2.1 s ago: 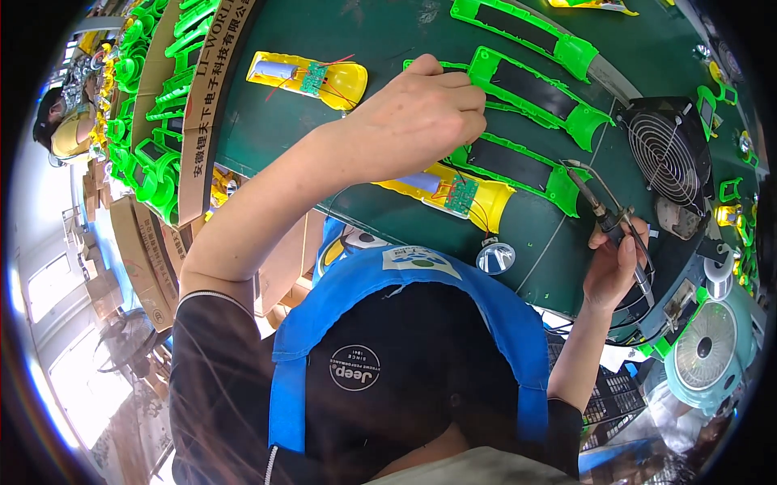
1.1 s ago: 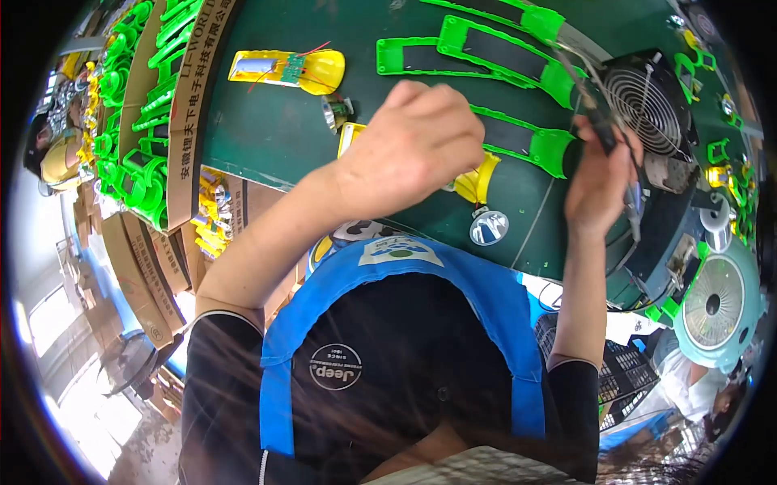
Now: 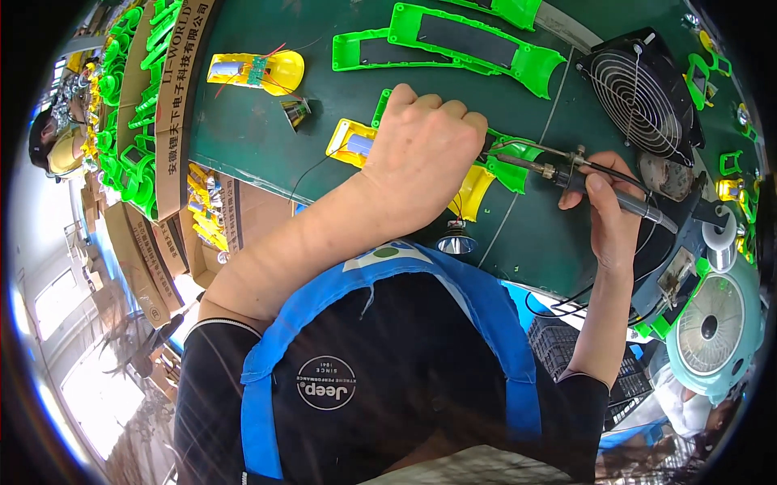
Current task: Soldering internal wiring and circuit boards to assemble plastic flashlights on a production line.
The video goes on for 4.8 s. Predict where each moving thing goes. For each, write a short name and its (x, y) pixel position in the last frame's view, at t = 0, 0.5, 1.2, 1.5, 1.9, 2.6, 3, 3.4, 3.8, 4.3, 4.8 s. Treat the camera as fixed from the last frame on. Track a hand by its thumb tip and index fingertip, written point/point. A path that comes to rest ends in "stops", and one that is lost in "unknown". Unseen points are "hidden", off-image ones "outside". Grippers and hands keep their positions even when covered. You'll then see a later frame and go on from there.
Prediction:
soldering iron with solder feeder: (573, 181) (567, 183) (574, 176) (550, 181) (582, 208) (587, 205) (569, 184) (570, 185) (562, 176) (678, 267) (664, 249)
right hand: (590, 172)/(583, 164) (578, 180)/(577, 171) (579, 206)/(592, 179) (541, 201)/(561, 176) (599, 244)/(600, 207) (616, 219)/(608, 198) (583, 179)/(581, 172) (585, 181)/(582, 173) (579, 174)/(579, 168) (677, 296)/(688, 281) (661, 251)/(672, 252)

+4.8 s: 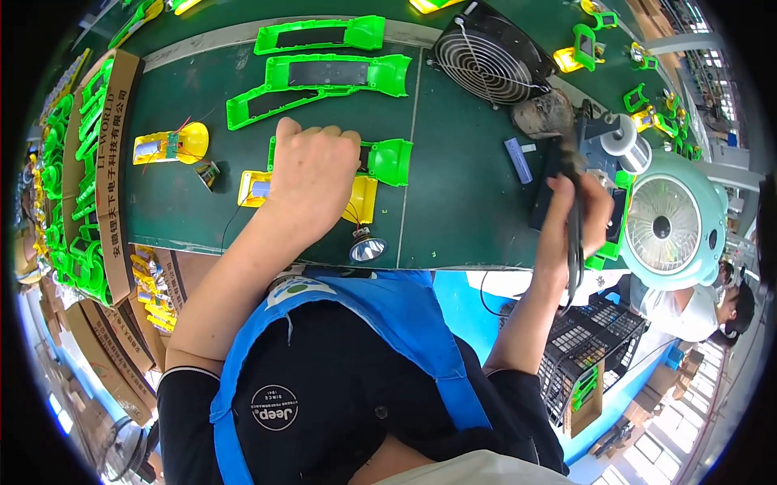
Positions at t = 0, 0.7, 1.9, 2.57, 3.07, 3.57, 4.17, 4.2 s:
soldering iron with solder feeder: (571, 176) (423, 175) (484, 180) (468, 183) (429, 180) (421, 189) (455, 178) (458, 177)
green flashlight cover with solar panel: (367, 158) (374, 154) (337, 151) stops
left hand: (340, 158)/(343, 160) (354, 156)/(346, 158) (233, 214)/(230, 191) (284, 212)/(287, 196) (317, 208)/(316, 205) stops
right hand: (568, 178)/(581, 175) (413, 197)/(427, 173) (497, 202)/(505, 175) (489, 192)/(482, 171) (441, 164)/(436, 162) (429, 180)/(431, 169) (468, 172)/(462, 162) (472, 171)/(464, 161)

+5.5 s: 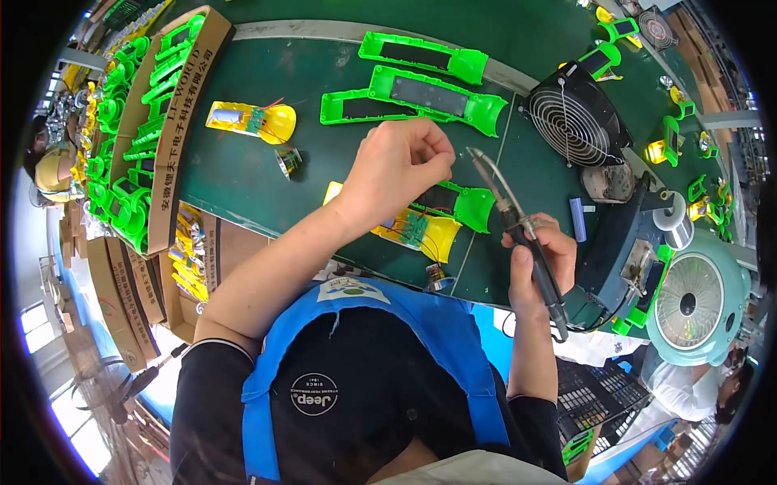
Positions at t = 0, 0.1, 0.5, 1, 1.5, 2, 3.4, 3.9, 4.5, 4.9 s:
soldering iron with solder feeder: (520, 233) (514, 232) (522, 240) (476, 204) (458, 207) (457, 203) (538, 232) (548, 230) stops
yellow flashlight housing with circuit board: (403, 227) (403, 227) (403, 227) (403, 227) (403, 227) (403, 227) (403, 227) (385, 243) (482, 11) (477, 15)
green flashlight cover with solar panel: (442, 199) (442, 199) (442, 199) (442, 199) (442, 199) (442, 199) (424, 197) (411, 220) outside outside
left hand: (447, 163)/(445, 158) (449, 163)/(445, 161) (446, 159)/(442, 160) (360, 179)/(364, 177) (358, 178)/(360, 176) (358, 181)/(362, 173) (358, 174)/(354, 173) (357, 229)/(372, 203) (454, 25)/outside (395, 81)/(400, 67)
right hand: (517, 243)/(536, 232) (510, 245)/(530, 236) (510, 244)/(531, 237) (482, 204)/(488, 194) (465, 200)/(468, 195) (467, 199)/(471, 192) (558, 245)/(550, 230) (574, 247)/(564, 230) (571, 242)/(557, 229) (572, 242)/(557, 226)

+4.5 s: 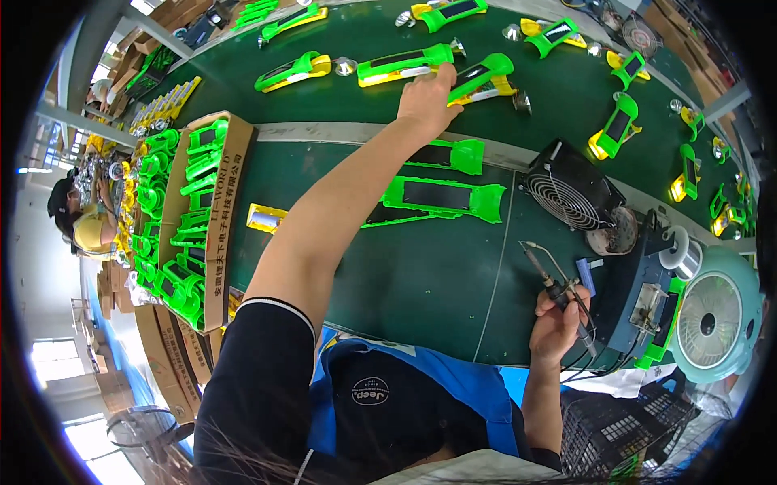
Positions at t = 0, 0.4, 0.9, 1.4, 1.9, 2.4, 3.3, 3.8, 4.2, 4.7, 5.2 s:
soldering iron with solder feeder: (557, 293) (559, 291) (481, 275) (536, 236) (542, 316) (503, 314) (502, 315) (504, 317) (525, 298) (522, 257) (517, 235)
yellow flashlight housing with circuit board: (480, 92) (516, 123) stops
green flashlight cover with solar panel: (476, 78) (518, 105) stops
yellow flashlight housing with circuit board: (270, 219) (270, 219) (270, 219) (386, 289) (444, 282) (444, 282) (444, 282) (444, 282) (444, 282) (444, 282) (368, 279)
green flashlight cover with solar panel: (442, 196) (442, 196) (443, 283) (439, 226) stops
left hand: (458, 108)/(450, 84) (412, 182)/(414, 171) (261, 222)/(267, 191) (366, 297)/(374, 268) (434, 293)/(437, 287) (421, 284)/(422, 279) (423, 287)/(423, 278) (425, 287)/(424, 277) (424, 285)/(422, 278) (424, 286)/(422, 280) (464, 285)/(464, 272)
right hand: (579, 302)/(568, 291) (579, 303)/(568, 288) (481, 293)/(492, 260) (544, 270)/(559, 231) (557, 324)/(551, 313) (515, 319)/(521, 310) (512, 319)/(519, 311) (513, 325)/(522, 310) (531, 320)/(544, 298) (527, 277)/(542, 257) (515, 255)/(533, 233)

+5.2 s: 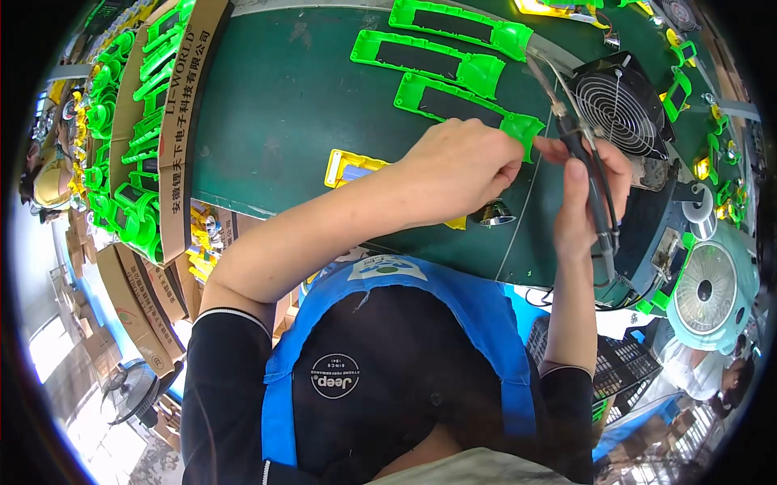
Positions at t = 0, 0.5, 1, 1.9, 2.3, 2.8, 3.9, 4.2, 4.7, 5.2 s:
soldering iron with solder feeder: (573, 137) (527, 118) (560, 177) (525, 183) (554, 186) (549, 184) (559, 207) (551, 209) (585, 212) (540, 200)
yellow flashlight housing with circuit board: (370, 173) (416, 193) stops
green flashlight cover with solar panel: (467, 110) (461, 101) (481, 163) (486, 176) (486, 176) (486, 176) (486, 176) (486, 176) (486, 176) (497, 185)
left hand: (495, 188)/(496, 171) (473, 159)/(475, 151) (431, 135)/(428, 133) (430, 145)/(435, 141) (429, 142)/(427, 140) (430, 145)/(430, 142) (455, 181)/(463, 177) stops
right hand: (571, 159)/(590, 140) (512, 132)/(530, 110) (568, 191)/(576, 178) (538, 177)/(539, 174) (567, 188)/(562, 180) (563, 193)/(561, 180) (575, 202)/(568, 193) (560, 205)/(561, 197) (594, 222)/(589, 208) (538, 220)/(549, 194)

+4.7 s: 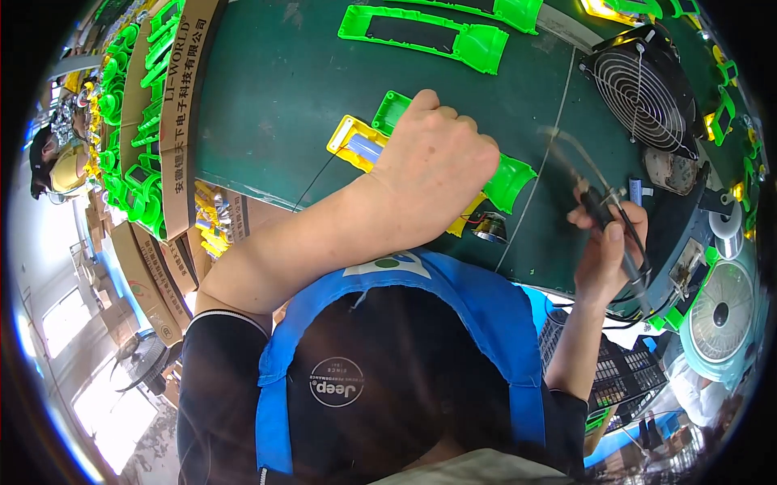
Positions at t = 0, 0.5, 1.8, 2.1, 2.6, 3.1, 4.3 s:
soldering iron with solder feeder: (599, 209) (546, 190) (577, 204) (565, 206) (523, 211) (515, 214) (536, 69)
yellow flashlight housing with circuit board: (368, 148) (368, 148) (368, 148) (368, 148) (368, 148) (368, 148) (418, 203)
green flashlight cover with solar panel: (500, 175) (500, 170) (455, 140) (455, 140) (455, 140) (455, 140) (424, 157)
left hand: (451, 166)/(458, 161) (455, 165)/(460, 158) (379, 188)/(401, 170) (406, 192)/(399, 189) (403, 183)/(403, 187) (405, 179)/(403, 182) (372, 198)/(384, 162)
right hand: (608, 221)/(604, 204) (541, 213)/(557, 184) (596, 234)/(597, 203) (581, 215)/(576, 192) (538, 204)/(538, 194) (531, 214)/(535, 201) (520, 86)/(541, 58)

